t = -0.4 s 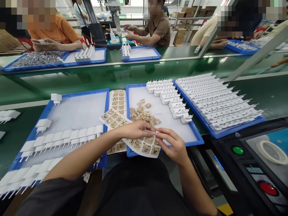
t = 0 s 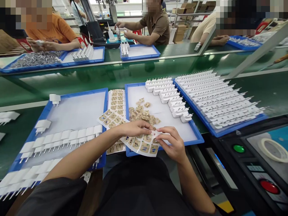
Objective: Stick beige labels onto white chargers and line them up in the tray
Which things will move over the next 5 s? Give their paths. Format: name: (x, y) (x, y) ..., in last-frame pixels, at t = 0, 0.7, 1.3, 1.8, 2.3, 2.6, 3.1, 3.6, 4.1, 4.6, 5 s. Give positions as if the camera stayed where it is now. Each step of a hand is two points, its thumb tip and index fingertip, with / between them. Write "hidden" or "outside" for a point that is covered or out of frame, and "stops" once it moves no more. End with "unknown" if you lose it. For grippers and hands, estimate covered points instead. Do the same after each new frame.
sheet of beige labels: (129, 133) (122, 124) stops
white charger: (176, 113) (177, 112) (143, 140) (131, 146) (133, 145) (133, 144) (132, 145) (132, 145) (129, 146) (47, 119) (50, 123)
beige label: (155, 136) (168, 138) (150, 153) (140, 155) (135, 146) (134, 145) (132, 146) (132, 148) (132, 151) (156, 120) hidden
left hand: (154, 133)/(153, 136) (178, 116)/(179, 111) (144, 148)/(144, 132) (134, 151)/(130, 137) (133, 150)/(134, 138) (133, 150)/(134, 138) (133, 149)/(134, 139) (131, 149)/(134, 143) (129, 151)/(127, 140) (58, 118)/(53, 116) (60, 115)/(50, 118)
right hand: (160, 138)/(157, 139) (172, 137)/(171, 138) (156, 149)/(156, 149) (143, 146)/(143, 147) (139, 139)/(139, 140) (138, 139)/(138, 139) (135, 139)/(137, 138) (133, 141)/(134, 141) (136, 151)/(135, 153) (159, 120)/(161, 116) (157, 121)/(157, 119)

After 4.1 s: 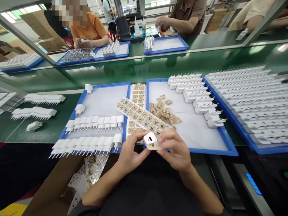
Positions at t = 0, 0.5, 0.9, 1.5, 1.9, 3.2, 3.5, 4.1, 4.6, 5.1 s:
sheet of beige labels: (143, 118) (143, 118) (143, 118) (142, 117) (143, 118) (156, 122) (157, 124) stops
white charger: (150, 140) (84, 104) (85, 108) (87, 108) stops
white charger: (215, 123) (215, 123) (215, 123) (215, 123) (215, 123) (215, 123) (215, 123) (215, 123) (218, 120) (169, 158)
beige label: (154, 146) (178, 120) hidden hidden hidden hidden hidden hidden hidden hidden
beige label: hidden hidden hidden hidden hidden hidden hidden (201, 156) (202, 161) (187, 172)
left hand: (150, 145)/(149, 134) (92, 104)/(88, 102) (92, 102)/(85, 104) (158, 134)/(161, 129) (159, 138)/(164, 129) (161, 152)/(170, 153) (169, 161)/(174, 150) (173, 152)/(176, 144) (225, 127)/(223, 129) (169, 164)/(169, 153)
right hand: (159, 147)/(158, 149) (182, 120)/(183, 116) (180, 121)/(180, 119) (166, 137)/(164, 132) (163, 138)/(163, 132) (176, 156)/(174, 148) (176, 155)/(174, 148) (207, 159)/(206, 159) (211, 164)/(209, 163) (195, 169)/(194, 170)

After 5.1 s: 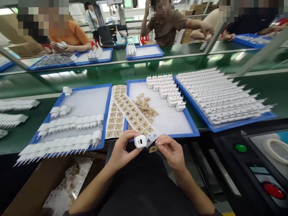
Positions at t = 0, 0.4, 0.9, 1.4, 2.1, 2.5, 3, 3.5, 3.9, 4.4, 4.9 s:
white charger: (140, 142) (137, 145) (135, 145) (126, 144) (122, 139) (111, 137) (67, 107) (69, 107) (72, 108) stops
beige label: (153, 149) (140, 145) (135, 145) (127, 146) (121, 141) (146, 115) hidden hidden hidden hidden hidden
beige label: hidden hidden hidden hidden hidden hidden hidden hidden hidden (148, 140) (163, 136)
left hand: (141, 147)/(139, 136) (137, 150)/(136, 139) (136, 149)/(134, 139) (129, 148)/(126, 140) (124, 144)/(118, 137) (112, 144)/(107, 131) (74, 104)/(69, 104) (86, 98)/(78, 98) (142, 133)/(145, 129) (145, 136)/(151, 130) (163, 113)/(162, 104)
right hand: (159, 145)/(158, 146) (144, 140)/(143, 140) (140, 140)/(140, 140) (131, 140)/(132, 138) (126, 136)/(123, 134) (150, 118)/(151, 114) (154, 115)/(156, 111) (151, 120)/(149, 118) (151, 142)/(149, 132) (150, 138)/(149, 138) (169, 133)/(167, 134)

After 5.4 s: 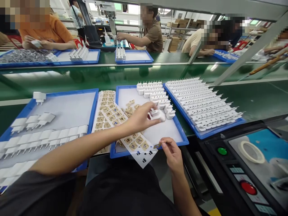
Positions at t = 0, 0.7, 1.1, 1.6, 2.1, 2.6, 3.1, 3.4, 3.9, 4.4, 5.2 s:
white charger: (157, 115) (117, 153) (117, 154) (116, 155) (114, 155) (112, 156) (86, 149) (51, 116) (52, 116) stops
beige label: (157, 146) (117, 172) (118, 156) (117, 156) (115, 157) (113, 158) (145, 124) hidden hidden hidden hidden
beige label: hidden hidden hidden hidden hidden hidden hidden hidden hidden (143, 145) (158, 143)
left hand: (160, 121)/(157, 112) (120, 162)/(119, 144) (119, 160)/(117, 147) (118, 160)/(116, 149) (117, 160)/(113, 151) (115, 160)/(111, 154) (87, 153)/(85, 143) (61, 114)/(55, 113) (63, 111)/(53, 107) (135, 144)/(137, 139) (140, 150)/(143, 141)
right hand: (164, 142)/(161, 144) (122, 163)/(123, 164) (123, 149)/(123, 149) (121, 150)/(122, 149) (120, 147)/(119, 142) (118, 151)/(114, 149) (144, 127)/(144, 121) (147, 125)/(148, 122) (145, 128)/(144, 126) (146, 147)/(144, 141) (163, 141)/(162, 142)

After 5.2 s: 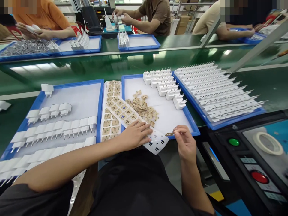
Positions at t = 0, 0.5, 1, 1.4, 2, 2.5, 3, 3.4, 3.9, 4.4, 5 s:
white charger: (180, 105) (181, 104) (158, 131) (130, 144) (128, 146) (127, 146) (126, 147) (125, 147) (125, 146) (123, 148) (114, 144)
beige label: (170, 134) (181, 133) (170, 140) (133, 167) (130, 147) (129, 146) (129, 147) (127, 147) (126, 147) (125, 148) (153, 115)
left hand: (150, 140)/(152, 132) (182, 109)/(185, 99) (161, 140)/(155, 122) (133, 151)/(132, 134) (132, 151)/(130, 138) (132, 150)/(130, 138) (131, 150)/(129, 138) (130, 149)/(129, 138) (129, 148)/(126, 140) (128, 151)/(123, 143) (120, 150)/(114, 140)
right hand: (175, 133)/(173, 133) (188, 131)/(186, 132) (178, 134)/(175, 134) (139, 158)/(139, 158) (135, 140)/(134, 140) (134, 140)/(134, 139) (133, 140)/(133, 140) (130, 142)/(131, 140) (130, 141)/(129, 137) (129, 144)/(126, 140) (152, 119)/(153, 113)

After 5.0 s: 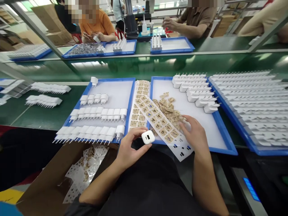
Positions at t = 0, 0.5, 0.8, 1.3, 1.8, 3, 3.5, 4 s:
sheet of beige labels: (163, 126) (163, 126) (163, 126) (164, 125) (165, 126) (172, 126) stops
white charger: (148, 137) (107, 96) (110, 98) (112, 98) stops
white charger: (200, 103) (200, 103) (200, 103) (200, 103) (200, 103) (192, 120) (161, 144) (158, 144)
beige label: hidden hidden hidden hidden (173, 144) (198, 137) (170, 160) (164, 147)
left hand: (150, 144)/(147, 134) (114, 94)/(109, 96) (114, 97)/(108, 95) (166, 139)/(168, 134) (168, 140)/(173, 136) (202, 126)/(198, 110) (159, 147)/(163, 137) (162, 152)/(162, 138)
right hand: (181, 123)/(181, 118) (186, 124)/(185, 121) (186, 124)/(184, 122) (179, 145)/(177, 138) (176, 141)/(173, 141) (205, 136)/(203, 136) (176, 155)/(176, 156) (168, 142)/(168, 143)

